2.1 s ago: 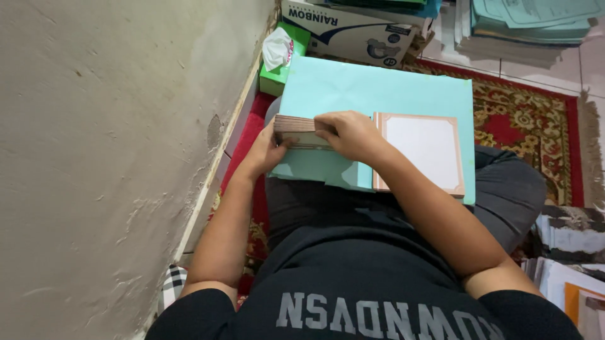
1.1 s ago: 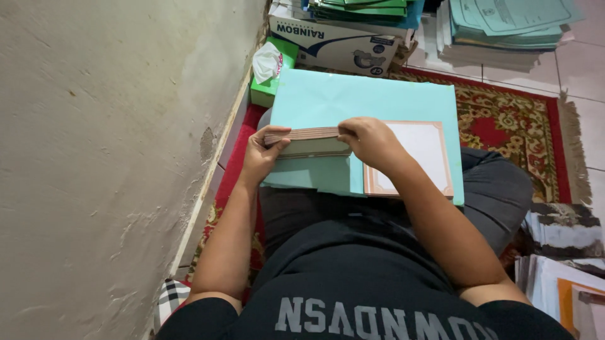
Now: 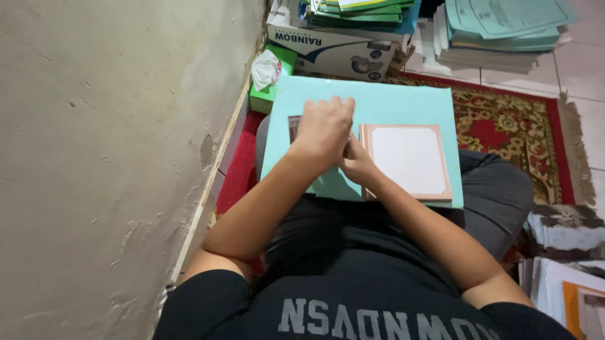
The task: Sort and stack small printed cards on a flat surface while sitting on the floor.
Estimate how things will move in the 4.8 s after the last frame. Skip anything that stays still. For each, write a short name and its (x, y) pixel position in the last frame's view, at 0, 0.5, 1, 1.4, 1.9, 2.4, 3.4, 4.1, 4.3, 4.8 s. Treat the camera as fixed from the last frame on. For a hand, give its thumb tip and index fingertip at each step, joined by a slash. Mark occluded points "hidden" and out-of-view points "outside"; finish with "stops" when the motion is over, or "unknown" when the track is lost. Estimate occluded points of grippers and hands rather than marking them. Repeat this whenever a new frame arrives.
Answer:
stack of folded brown-bordered cards: (317, 132) (318, 123) (324, 132) (317, 135) (312, 133) (324, 141) (323, 142) (326, 90) (327, 97) (325, 97)
left hand: (341, 130)/(349, 115) (347, 134)/(345, 116) (345, 130)/(336, 121) (299, 124)/(298, 119) (291, 128)/(290, 119) (295, 134)/(294, 126) (295, 135)/(292, 128) (292, 86)/(288, 85) (296, 92)/(291, 92) (405, 165)/(409, 145)
right hand: (332, 152)/(331, 126) (333, 148)/(334, 133) (340, 139)/(343, 132) (343, 140)/(339, 129) (327, 144)/(338, 138) (296, 138)/(303, 134) (358, 155)/(359, 133) (358, 84)/(361, 89) (355, 87)/(363, 96) (405, 121)/(385, 96)

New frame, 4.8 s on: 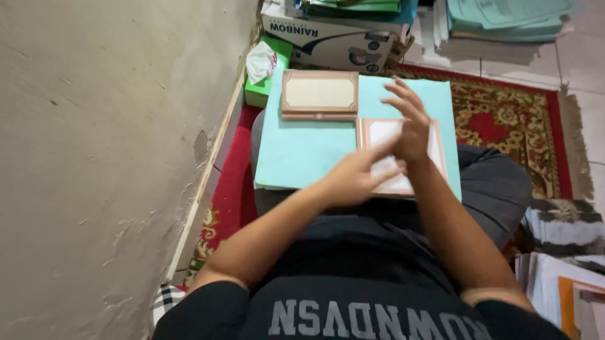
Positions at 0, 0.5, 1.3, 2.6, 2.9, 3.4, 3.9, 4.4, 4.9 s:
left hand: (400, 167)/(404, 146) (397, 214)/(402, 215) (402, 197)/(400, 192) (408, 195)/(411, 161) stops
right hand: (400, 122)/(381, 96) (435, 188)/(429, 178) (406, 175)/(407, 174) (423, 167)/(441, 155) (422, 167)/(440, 156) (424, 167)/(445, 153) stops

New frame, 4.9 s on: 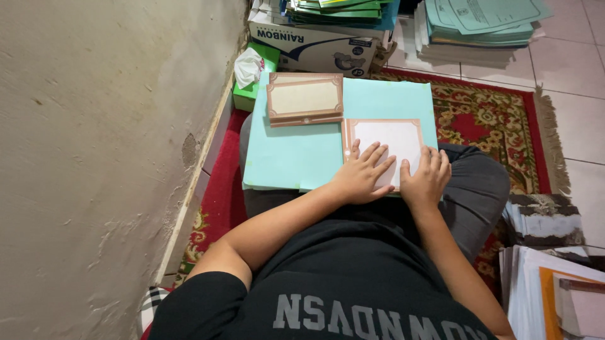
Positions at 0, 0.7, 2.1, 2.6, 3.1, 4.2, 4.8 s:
single brown-bordered card with white inside: (384, 155) (384, 155) (386, 153) (386, 153) (378, 151) (361, 159) (363, 158)
left hand: (392, 190)/(395, 158) (392, 190)/(395, 158) (392, 191)/(387, 152) (389, 192)/(387, 154) (382, 170)/(391, 156) (379, 149)/(377, 127) (377, 150)/(377, 126)
right hand: (405, 163)/(425, 148) (408, 158)/(425, 149) (440, 151)/(419, 150) (437, 154)/(400, 150) (386, 178)/(381, 163) (389, 180)/(384, 155) (387, 169)/(378, 145)

